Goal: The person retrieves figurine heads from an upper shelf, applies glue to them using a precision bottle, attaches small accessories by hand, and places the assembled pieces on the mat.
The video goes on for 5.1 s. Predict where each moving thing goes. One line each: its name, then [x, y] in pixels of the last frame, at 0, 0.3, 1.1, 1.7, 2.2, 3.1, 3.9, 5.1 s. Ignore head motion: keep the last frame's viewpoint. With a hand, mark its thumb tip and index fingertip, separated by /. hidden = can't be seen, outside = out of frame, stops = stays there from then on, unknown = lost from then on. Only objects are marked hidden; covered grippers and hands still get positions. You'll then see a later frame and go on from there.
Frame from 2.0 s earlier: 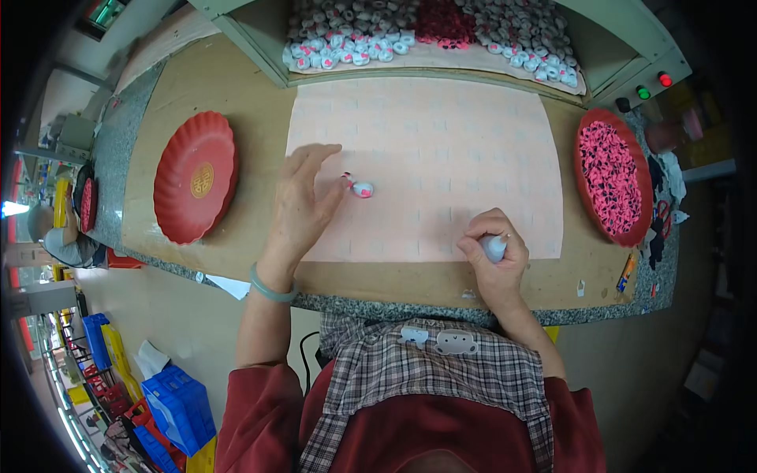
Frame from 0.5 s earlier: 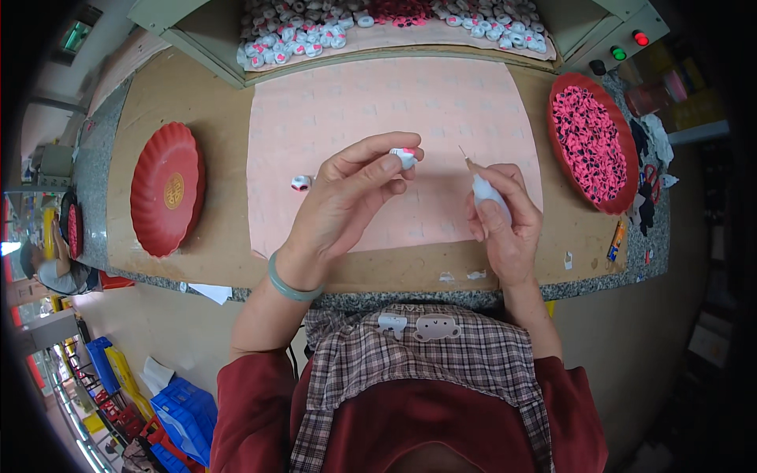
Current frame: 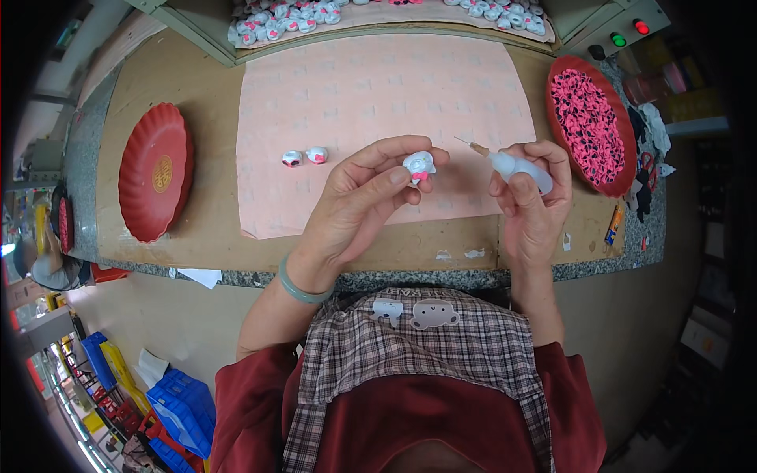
translucent needle-tip glue bottle: [520, 171] [530, 174] [532, 173] [530, 181] [513, 192] [508, 193] hidden hidden
left hand: [405, 171]/[424, 140] [400, 169]/[419, 140] [406, 164]/[421, 136] [414, 174]/[425, 143] [420, 181]/[423, 157] [420, 184]/[423, 160] [414, 181]/[411, 154] unknown
right hand: [518, 176]/[525, 150] [513, 180]/[537, 151] [525, 179]/[539, 135] [523, 189]/[540, 143] [493, 206]/[526, 158] [490, 204]/[523, 153] unknown

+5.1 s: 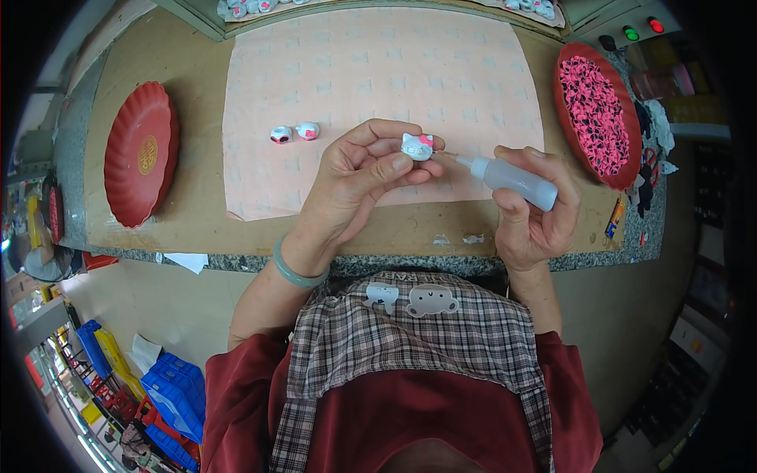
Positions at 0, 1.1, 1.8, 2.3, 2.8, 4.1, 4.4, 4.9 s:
translucent needle-tip glue bottle: hidden [507, 181] [514, 180] [505, 183] [502, 182] outside outside [448, 7]
white cat figurine head with pink bow: hidden [412, 143] [410, 142] [412, 144] [411, 145] [402, 151] [400, 149] [396, 145]

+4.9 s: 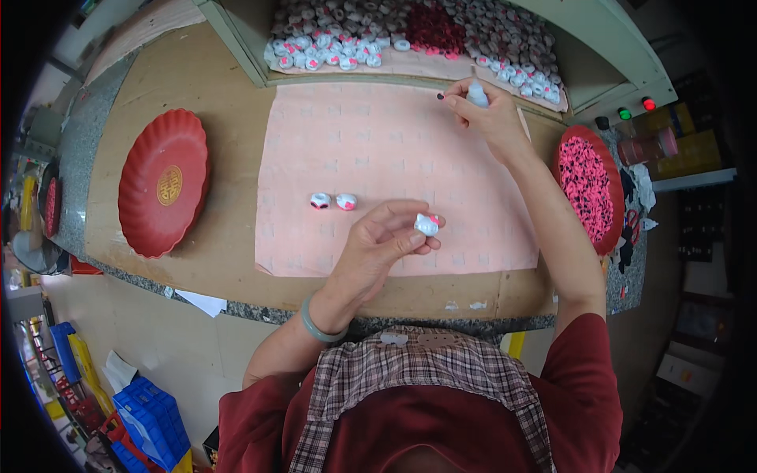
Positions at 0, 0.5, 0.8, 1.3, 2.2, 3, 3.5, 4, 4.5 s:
translucent needle-tip glue bottle: [477, 96] [492, 237] [495, 244] [485, 259] [488, 258] [482, 249] [478, 246] [476, 246] [486, 243]
white cat figurine head with pink bow: [427, 225] [441, 231] [445, 239] [445, 240] [448, 246] [443, 235] stops
tiny pink and black sunglasses: [441, 96] [443, 237] [445, 245] [444, 246] [444, 252] hidden hidden hidden hidden
left hand: [421, 234]/[429, 214] [432, 241]/[439, 215] [435, 248]/[444, 223] [436, 251]/[444, 226] [442, 256]/[449, 232] [436, 243]/[438, 221] [438, 244]/[441, 224] unknown
right hand: [451, 100]/[449, 94] [459, 242]/[461, 231] [460, 246]/[468, 238] [459, 247]/[467, 241] [458, 249]/[471, 238] [447, 243]/[455, 228] [446, 244]/[455, 236] [443, 245]/[453, 234] [454, 240]/[458, 235]

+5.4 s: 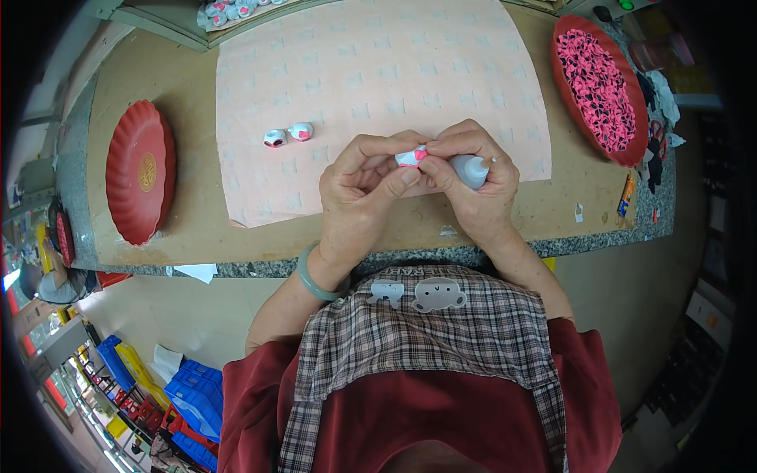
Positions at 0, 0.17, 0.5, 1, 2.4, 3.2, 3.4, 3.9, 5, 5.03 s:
translucent needle-tip glue bottle: [471, 170] [467, 167] [483, 152] [477, 152] [472, 157] [467, 158] [475, 150] [501, 143] [529, 156] [529, 155]
white cat figurine head with pink bow: [412, 157] [406, 152] [383, 152] [372, 152] [292, 152] stops
white cat figurine head with pink bow: hidden hidden hidden hidden outside outside outside [378, 115] [396, 144] [396, 144]
tiny pink and black sunglasses: [409, 166] [403, 161] [381, 157] [362, 148] hidden [297, 155] stops
left hand: [412, 172]/[410, 143] [407, 167]/[406, 138] [369, 159]/[382, 130] [345, 148]/[373, 125] [267, 121]/[266, 97] outside outside [362, 117]/[377, 81] [387, 151]/[400, 118] [387, 151]/[400, 119]
right hand: [425, 162]/[433, 151] [424, 156]/[429, 145] [442, 144]/[439, 133] [438, 144]/[436, 135] [437, 148]/[439, 141] [430, 155]/[433, 141] [445, 145]/[449, 125] [490, 145]/[491, 122] [504, 168]/[541, 107] [505, 168]/[541, 107]

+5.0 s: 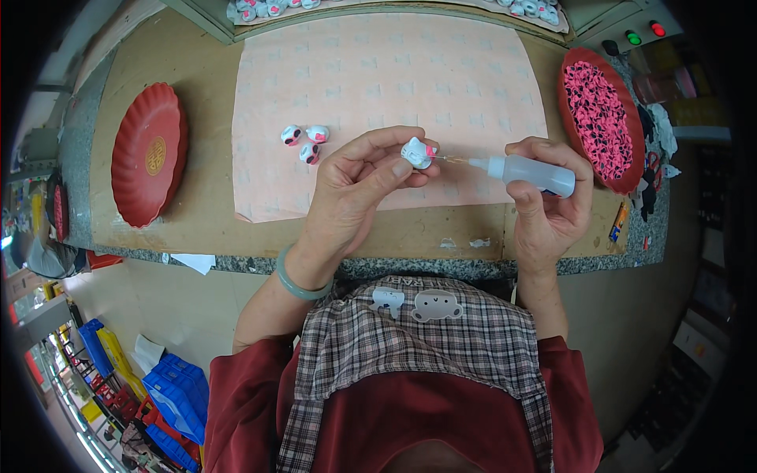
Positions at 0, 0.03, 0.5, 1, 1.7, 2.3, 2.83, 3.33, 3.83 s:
translucent needle-tip glue bottle: [533, 175] [533, 174] [527, 183] [521, 185] [517, 185] [510, 182] [510, 188] [505, 195] hidden
right hand: [510, 185]/[547, 132] [511, 184]/[547, 133] [511, 196]/[542, 146] [496, 198]/[537, 151] [492, 198]/[530, 152] [485, 194]/[521, 149] [478, 202]/[524, 159] [469, 210]/[519, 167] unknown

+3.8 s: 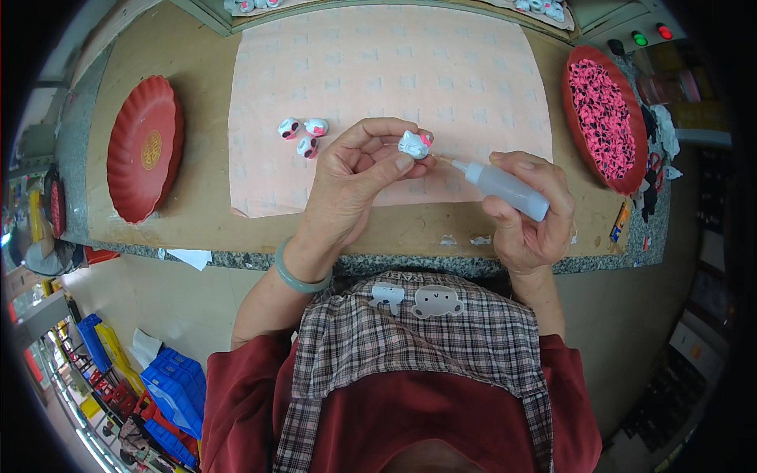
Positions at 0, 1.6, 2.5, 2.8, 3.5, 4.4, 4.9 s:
translucent needle-tip glue bottle: hidden hidden [509, 183] [507, 181] [520, 166] outside outside
white cat figurine head with pink bow: [414, 144] [409, 142] [417, 148] [417, 147] [411, 142] [390, 147] [389, 142]
left hand: [407, 153]/[413, 129] [393, 146]/[410, 124] [401, 152]/[419, 128] [402, 152]/[418, 129] [393, 145]/[410, 123] [373, 153]/[390, 130] unknown

